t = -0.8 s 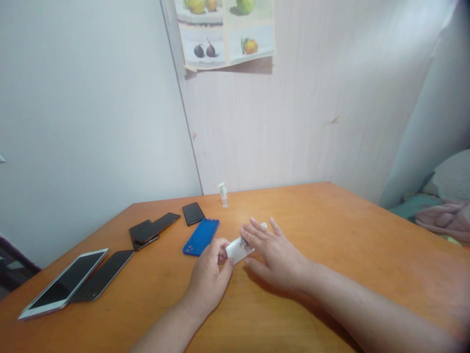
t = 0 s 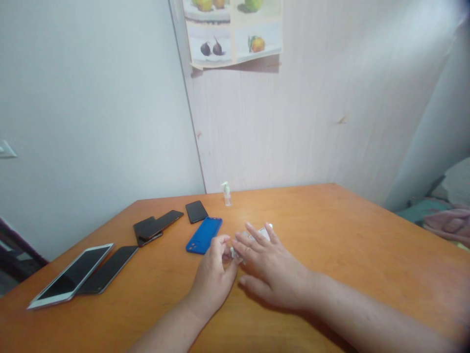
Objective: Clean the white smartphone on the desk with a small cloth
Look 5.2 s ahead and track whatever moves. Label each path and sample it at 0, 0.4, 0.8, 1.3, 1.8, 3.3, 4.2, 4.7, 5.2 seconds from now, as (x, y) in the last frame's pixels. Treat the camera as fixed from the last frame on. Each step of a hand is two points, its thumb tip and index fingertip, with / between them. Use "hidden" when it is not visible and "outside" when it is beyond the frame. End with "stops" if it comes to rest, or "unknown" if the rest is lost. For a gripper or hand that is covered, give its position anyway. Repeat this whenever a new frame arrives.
small gray cloth: (235, 254) (247, 243) (257, 234) (252, 238) (249, 243) (259, 230) (273, 216) (259, 224) (255, 235)
left hand: (235, 259)/(231, 242) (234, 259)/(230, 240) (234, 258)/(233, 238) (235, 260)/(239, 245) (234, 260)/(239, 245) (234, 258)/(237, 244) (234, 258)/(238, 245) (234, 259)/(239, 244) (235, 260)/(240, 248)
right hand: (247, 277)/(233, 242) (247, 272)/(237, 238) (255, 254)/(250, 226) (254, 257)/(247, 229) (254, 257)/(246, 229) (265, 251)/(255, 221) (275, 219)/(272, 222) (267, 229)/(259, 224) (260, 236)/(253, 235)

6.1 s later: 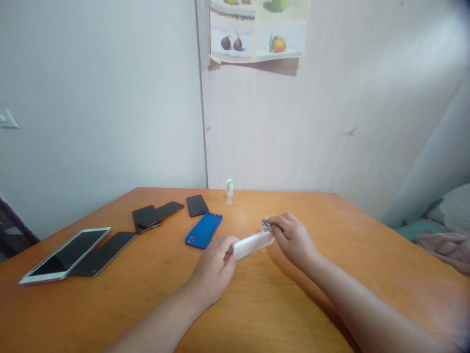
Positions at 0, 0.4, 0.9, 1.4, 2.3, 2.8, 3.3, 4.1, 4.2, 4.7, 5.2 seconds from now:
white smartphone: (253, 243) (253, 243) (252, 243) (250, 243) (249, 244) (250, 244) (245, 241) (243, 240) (243, 242) (247, 242) (248, 243)
small gray cloth: (267, 226) (270, 223) (267, 224) (262, 231) (250, 245) (248, 244) (262, 237) (252, 242) (255, 239) (242, 247) (242, 249)
left hand: (235, 256)/(240, 248) (235, 256)/(241, 248) (235, 256)/(241, 248) (236, 257)/(242, 250) (236, 256)/(240, 253) (237, 258)/(241, 254) (233, 251)/(234, 235) (240, 261)/(232, 250) (240, 263)/(233, 252) stops
right hand: (274, 226)/(266, 223) (272, 225)/(270, 230) (269, 229)/(266, 230) (264, 233)/(260, 230) (256, 245)/(246, 239) (256, 245)/(246, 234) (267, 231)/(260, 231) (257, 245)/(257, 251) (261, 243)/(258, 245) (247, 264)/(244, 267) (247, 266)/(242, 261)

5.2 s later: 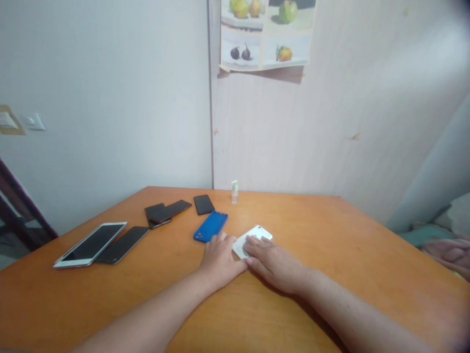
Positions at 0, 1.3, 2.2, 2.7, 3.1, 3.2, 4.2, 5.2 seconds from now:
small gray cloth: (247, 246) (240, 251) (244, 243) (253, 239) (261, 235) (262, 235) (258, 253) (257, 243)
left hand: (247, 261)/(239, 249) (246, 263)/(241, 246) (247, 265)/(243, 239) (248, 267)/(243, 237) (248, 267)/(243, 238) (249, 267)/(243, 239) (248, 265)/(245, 251) (249, 266)/(246, 251)
right hand: (251, 262)/(246, 257) (250, 263)/(240, 249) (251, 253)/(244, 241) (257, 248)/(253, 236) (260, 251)/(258, 237) (260, 254)/(258, 239) (261, 280)/(256, 256) (259, 259)/(255, 245)

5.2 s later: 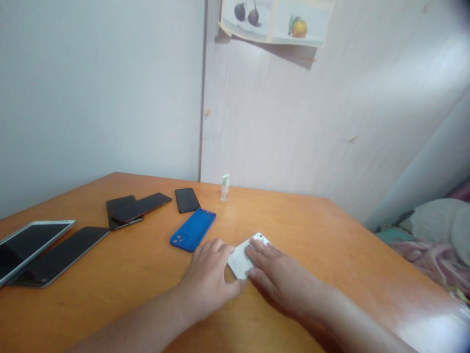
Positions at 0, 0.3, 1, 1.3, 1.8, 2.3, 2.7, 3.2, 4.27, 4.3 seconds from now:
small gray cloth: (250, 252) (243, 251) (249, 257) (246, 264) (260, 246) (263, 250) (261, 251) (250, 259) (250, 256) (251, 255)
left hand: (239, 280)/(236, 261) (237, 279)/(236, 258) (240, 279)/(232, 242) (238, 279)/(232, 243) (236, 280)/(233, 249) (237, 280)/(234, 259) (237, 280)/(235, 258) (238, 279)/(235, 258) (237, 279)/(232, 242) (238, 279)/(232, 242)
right hand: (253, 273)/(246, 253) (251, 267)/(243, 253) (247, 259)/(240, 245) (248, 263)/(240, 246) (255, 276)/(253, 249) (254, 283)/(256, 253) (255, 286)/(255, 255) (251, 285)/(247, 262) (247, 259)/(241, 243) (247, 258)/(243, 242)

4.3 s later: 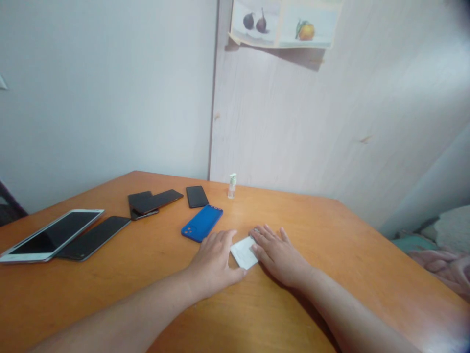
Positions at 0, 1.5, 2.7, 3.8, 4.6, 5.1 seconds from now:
small gray cloth: (255, 249) (251, 256) (250, 257) hidden (265, 236) (266, 238)
left hand: (242, 269)/(237, 236) (242, 270)/(240, 252) (243, 268)/(240, 253) (240, 267)/(238, 237) (242, 268)/(240, 250) (246, 270)/(241, 251)
right hand: (251, 251)/(248, 237) (253, 282)/(250, 252) (252, 277)/(251, 256) (251, 252)/(248, 236) (256, 255)/(257, 236) (255, 259)/(260, 239)

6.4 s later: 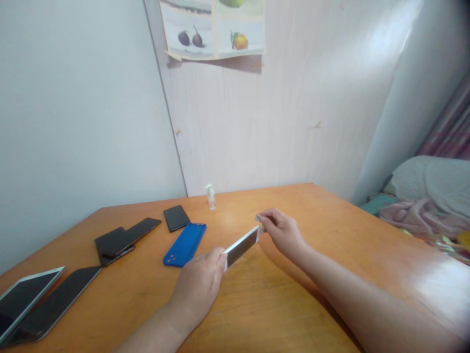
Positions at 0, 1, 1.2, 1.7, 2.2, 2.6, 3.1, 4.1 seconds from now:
right hand: (261, 219)/(258, 221) (254, 229)/(249, 233) (247, 243)/(236, 240) (253, 232)/(245, 233) (247, 248)/(236, 249) (245, 252)/(238, 254) (253, 240)/(245, 240) (251, 249)/(238, 239)

